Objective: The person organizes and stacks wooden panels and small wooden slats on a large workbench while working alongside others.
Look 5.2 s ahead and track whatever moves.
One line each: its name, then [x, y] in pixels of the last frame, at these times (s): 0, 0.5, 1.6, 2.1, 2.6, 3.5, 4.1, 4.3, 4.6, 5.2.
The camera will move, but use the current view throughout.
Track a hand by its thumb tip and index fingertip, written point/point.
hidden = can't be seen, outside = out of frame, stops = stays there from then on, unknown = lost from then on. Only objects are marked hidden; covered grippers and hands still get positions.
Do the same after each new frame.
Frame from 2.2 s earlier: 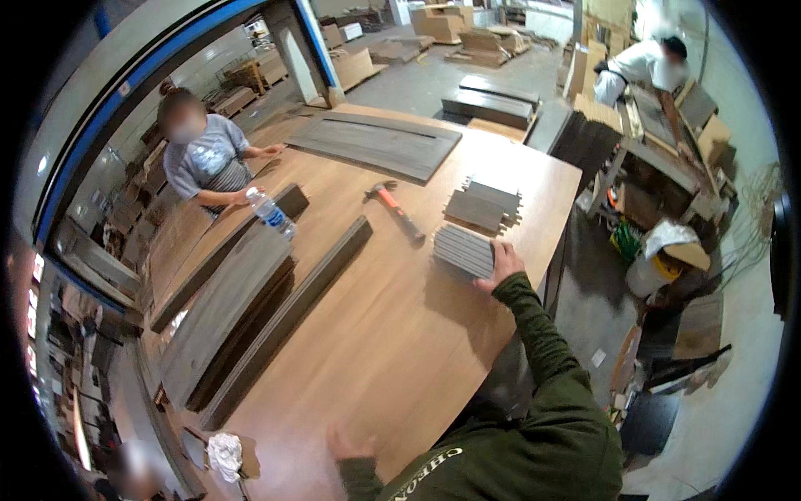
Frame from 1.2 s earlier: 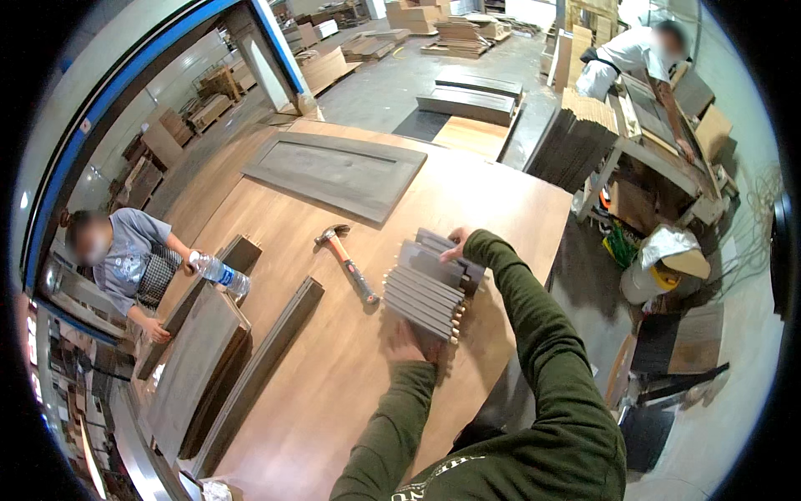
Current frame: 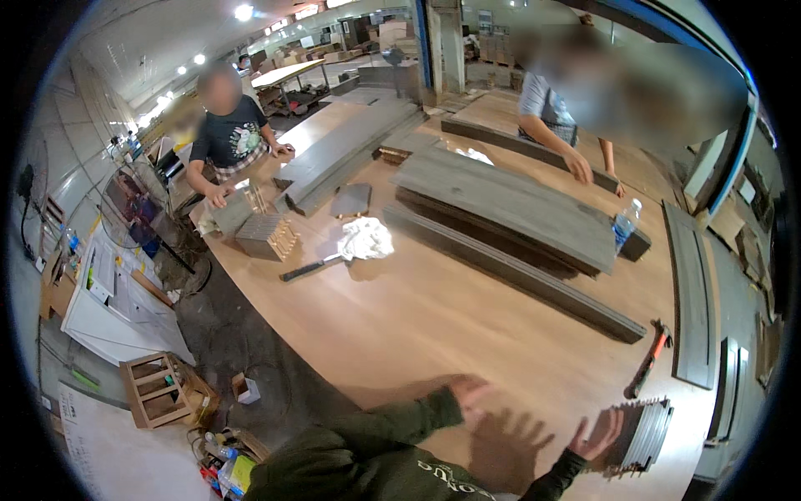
black-handled scraper: [310, 268] [310, 268] [310, 268] [287, 267] [331, 268] [298, 261] stops
large stack of small grey doweled panels: [265, 237] [265, 237] [265, 237] [265, 237] [265, 237] [298, 246] [310, 250] [313, 249] [320, 240] [351, 227]
left hand: [477, 408]/[488, 383] [225, 264]/[205, 267] [249, 271]/[234, 262] [260, 278]/[249, 256] [268, 273]/[274, 259] [305, 215]/[295, 200] [342, 238]/[341, 224] [344, 242]/[348, 226] [327, 239]/[337, 221] [354, 246]/[357, 237]
right hand: [586, 419]/[610, 411] [325, 296]/[339, 270] [268, 313]/[264, 283] [286, 281]/[277, 267] [335, 279]/[347, 272] [314, 267]/[311, 271] [332, 266]/[327, 268] [331, 263]/[325, 267] [341, 249]/[337, 252] [371, 240]/[398, 243]

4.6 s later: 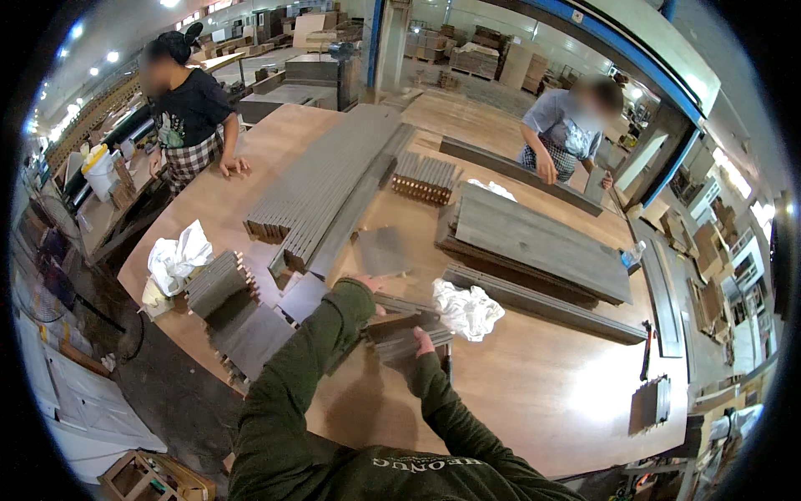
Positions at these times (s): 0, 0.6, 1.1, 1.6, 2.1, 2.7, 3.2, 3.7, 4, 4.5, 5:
large stack of small grey doweled panels: [407, 329] [446, 307] [426, 313] [434, 320] [416, 327] [417, 330] [412, 335] [415, 333] [404, 330] stops
small grey doweled panels: [304, 301] [304, 301] [349, 309] [381, 308] [416, 336] hidden hidden hidden hidden hidden hidden
small grey doweled panel: [260, 341] [260, 341] [260, 341] [260, 341] [260, 341] [260, 341] [294, 372] [353, 308] [388, 332] hidden hidden
few small grey doweled panels: [236, 330] [236, 330] [236, 330] [236, 330] [236, 330] [236, 330] [236, 330] [236, 330] [236, 330] [243, 334] [237, 294]
left hand: [382, 314]/[384, 286] [431, 322]/[424, 307] [349, 331]/[311, 299] [361, 300]/[339, 267] [385, 358]/[376, 329] [409, 325]/[397, 301] [319, 392]/[293, 344] [367, 317]/[331, 282] [390, 340]/[380, 318] [267, 367]/[232, 328] [243, 314]/[236, 298]
right hand: [418, 329]/[399, 329] [443, 309]/[458, 302] [426, 310]/[469, 278] [429, 333]/[462, 295] [403, 333]/[446, 290] [401, 328]/[433, 286] [399, 335]/[409, 300] [401, 332]/[410, 297] [396, 336]/[399, 299] [397, 342]/[391, 314] [392, 340]/[389, 312]

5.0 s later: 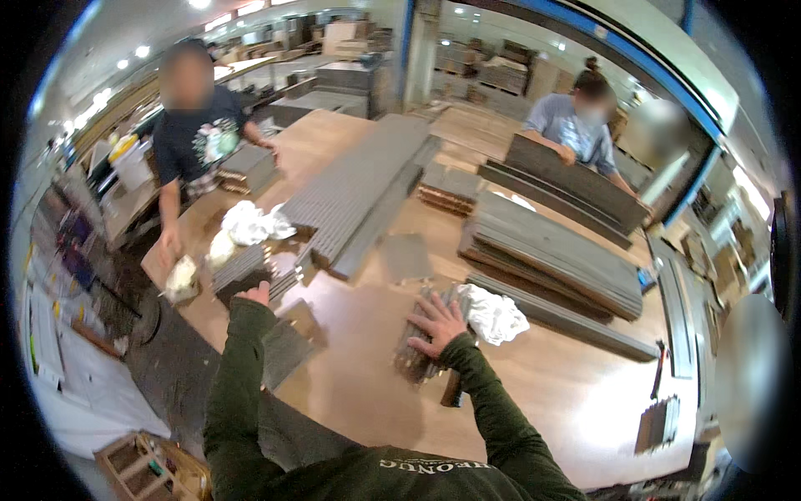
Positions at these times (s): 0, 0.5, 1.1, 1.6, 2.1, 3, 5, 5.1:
large stack of small grey doweled panels: [429, 336] [426, 332] [427, 331] [427, 331] [427, 331] [427, 327] [385, 315] [385, 315]
few small grey doweled panels: [269, 282] [397, 332] hidden hidden hidden hidden hidden hidden
small grey doweled panel: [285, 351] [285, 351] [322, 332] [332, 292] hidden hidden hidden hidden
short stack of small grey doweled panels: [240, 269] [240, 269] [240, 269] [240, 269] [266, 279] [369, 314] [328, 302] [328, 302]
left hand: [271, 305]/[266, 288] [390, 329]/[380, 320] [324, 341]/[299, 309] [363, 302]/[348, 289] [258, 304]/[243, 274] [361, 317]/[346, 299] [524, 428]/[523, 410] [521, 422]/[518, 411]
right hand: [414, 341]/[413, 313] [417, 339]/[414, 308] [418, 341]/[417, 309] [418, 341]/[418, 309] [419, 342]/[418, 310] [444, 344]/[456, 326] [588, 450]/[587, 445] [590, 444]/[586, 444]

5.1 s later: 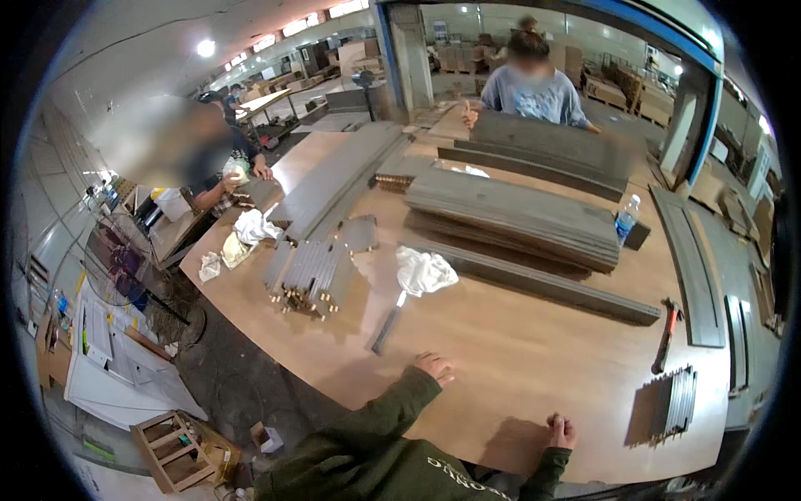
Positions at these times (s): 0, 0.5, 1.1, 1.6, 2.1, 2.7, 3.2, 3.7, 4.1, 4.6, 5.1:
left hand: [452, 377]/[451, 365] [322, 369]/[322, 368] [245, 350]/[249, 352] [281, 271]/[279, 264] [294, 251]/[295, 252] [309, 246]/[307, 242] [312, 243]/[303, 233] [317, 245]/[310, 237] [321, 246]/[310, 236] [323, 247]/[310, 233] [320, 242]/[306, 223]
right hand: [559, 418]/[556, 418] [367, 393]/[377, 393] [293, 370]/[300, 369] [283, 348]/[291, 351] [288, 346]/[293, 349] [287, 344]/[293, 347] [287, 344]/[293, 347] [286, 343]/[292, 347] [291, 349]/[297, 351] stops

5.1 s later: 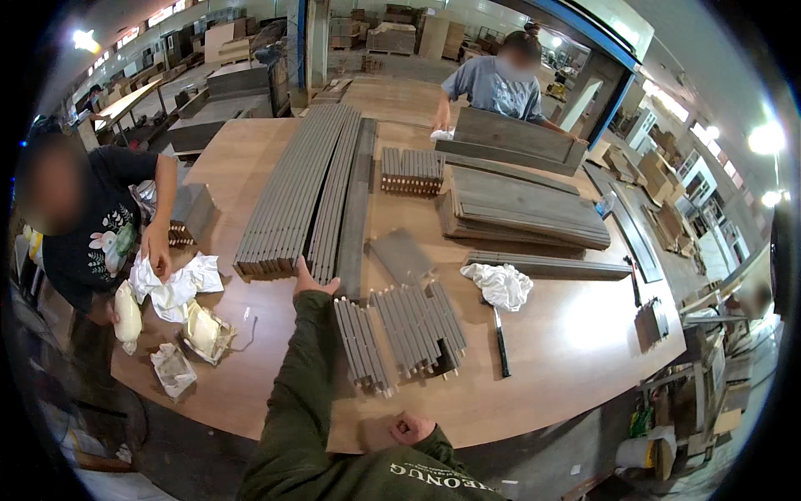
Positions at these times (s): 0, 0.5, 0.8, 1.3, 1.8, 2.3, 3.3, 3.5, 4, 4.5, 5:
crumpled white rag: [501, 286] [501, 286] [501, 286] [501, 286] [501, 286] [501, 286] [501, 286] [501, 286] [501, 286] [501, 286] [421, 284]
bundle of long grey slats: [337, 192] [329, 195] [314, 259] [295, 325] [292, 347] [289, 366] [670, 335] [651, 345] [590, 416] [582, 379] [589, 362]
left hand: [336, 279]/[300, 255] [328, 291]/[298, 273] [304, 390]/[273, 368] [284, 453]/[257, 438] [275, 483]/[263, 463] outside [538, 453]/[592, 459] [625, 426]/[656, 428] [533, 447]/[556, 418] [539, 362]/[535, 342] [438, 301]/[432, 285]
right hand: [390, 427]/[399, 426] [391, 424]/[399, 422] [391, 426]/[399, 426] [301, 428]/[311, 390] [289, 424]/[302, 383] [314, 374]/[290, 383] [689, 365]/[657, 333] [634, 419]/[607, 403] [567, 407]/[552, 407] [550, 401]/[552, 381] [578, 366]/[582, 351]

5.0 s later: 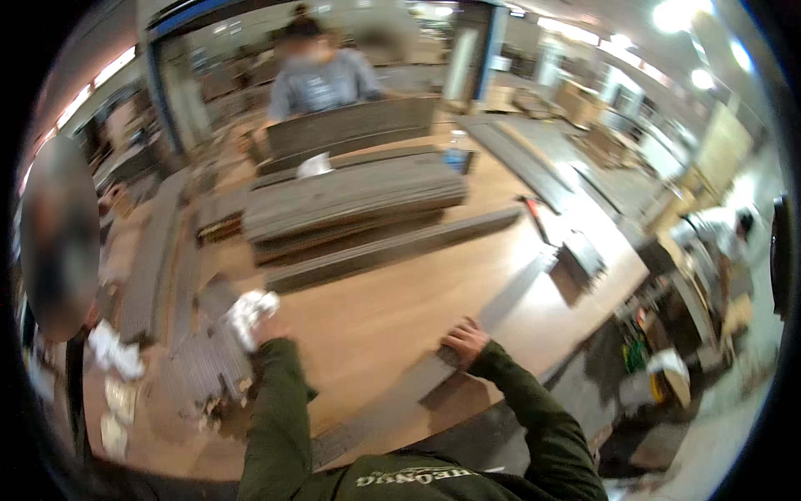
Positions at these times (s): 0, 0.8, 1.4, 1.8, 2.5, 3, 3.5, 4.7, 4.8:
bundle of long grey slats: [451, 357] [443, 279] [399, 259] stops
bundle of long grey slats: hidden hidden hidden hidden [162, 289] [155, 281] [155, 276] [130, 371] [113, 347]
left hand: [284, 326]/[274, 312] [280, 337]/[280, 319] [286, 326]/[261, 308] [318, 340]/[305, 320] [189, 358]/[159, 348] [185, 334]/[160, 333] [183, 329]/[171, 334] outside outside
right hand: [452, 360]/[447, 342] [454, 294]/[452, 260] [412, 281]/[416, 235] [414, 309]/[433, 280] [382, 380]/[389, 364] [373, 395]/[379, 380] [371, 390]/[381, 379] [141, 456]/[142, 446] [125, 445]/[121, 426]

